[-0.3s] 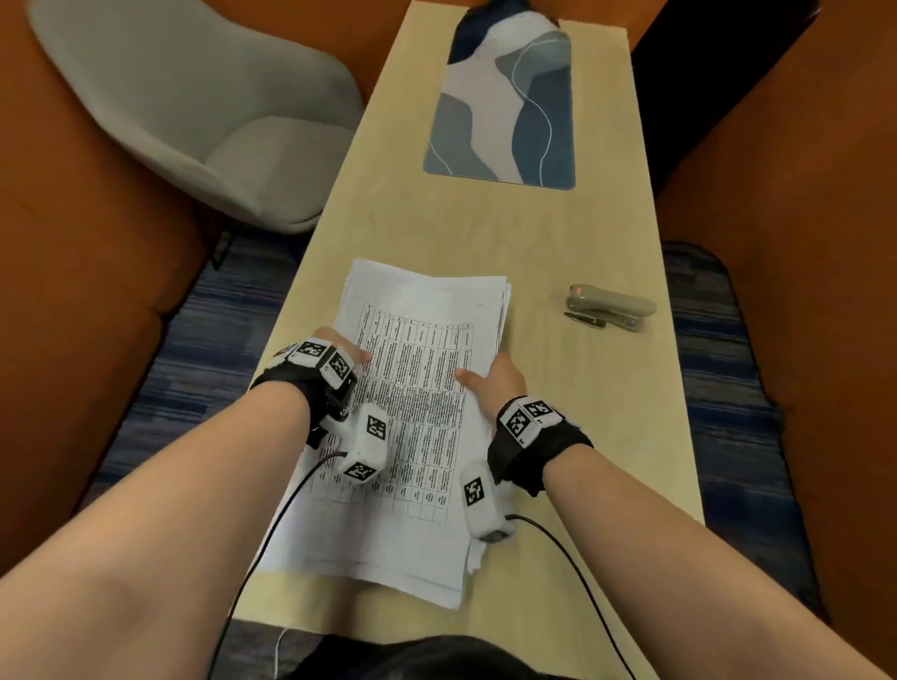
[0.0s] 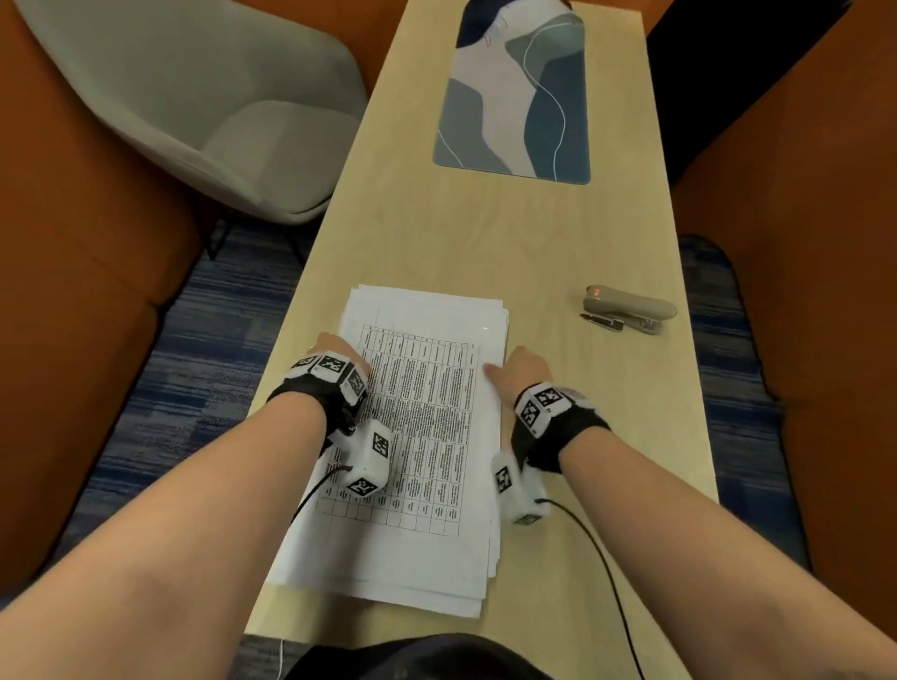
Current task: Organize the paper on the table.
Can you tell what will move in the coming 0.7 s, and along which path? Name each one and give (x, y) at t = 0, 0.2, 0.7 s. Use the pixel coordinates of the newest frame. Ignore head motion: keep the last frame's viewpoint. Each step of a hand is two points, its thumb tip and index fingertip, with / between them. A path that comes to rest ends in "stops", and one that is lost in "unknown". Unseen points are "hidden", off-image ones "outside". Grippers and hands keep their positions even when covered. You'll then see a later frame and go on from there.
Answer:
gray stapler: (628, 307) (629, 307) (583, 357)
left hand: (362, 371)/(341, 367) (390, 380)/(331, 330) (384, 385)/(331, 330)
right hand: (488, 363)/(510, 365) (601, 321)/(600, 273) (591, 363)/(598, 335)

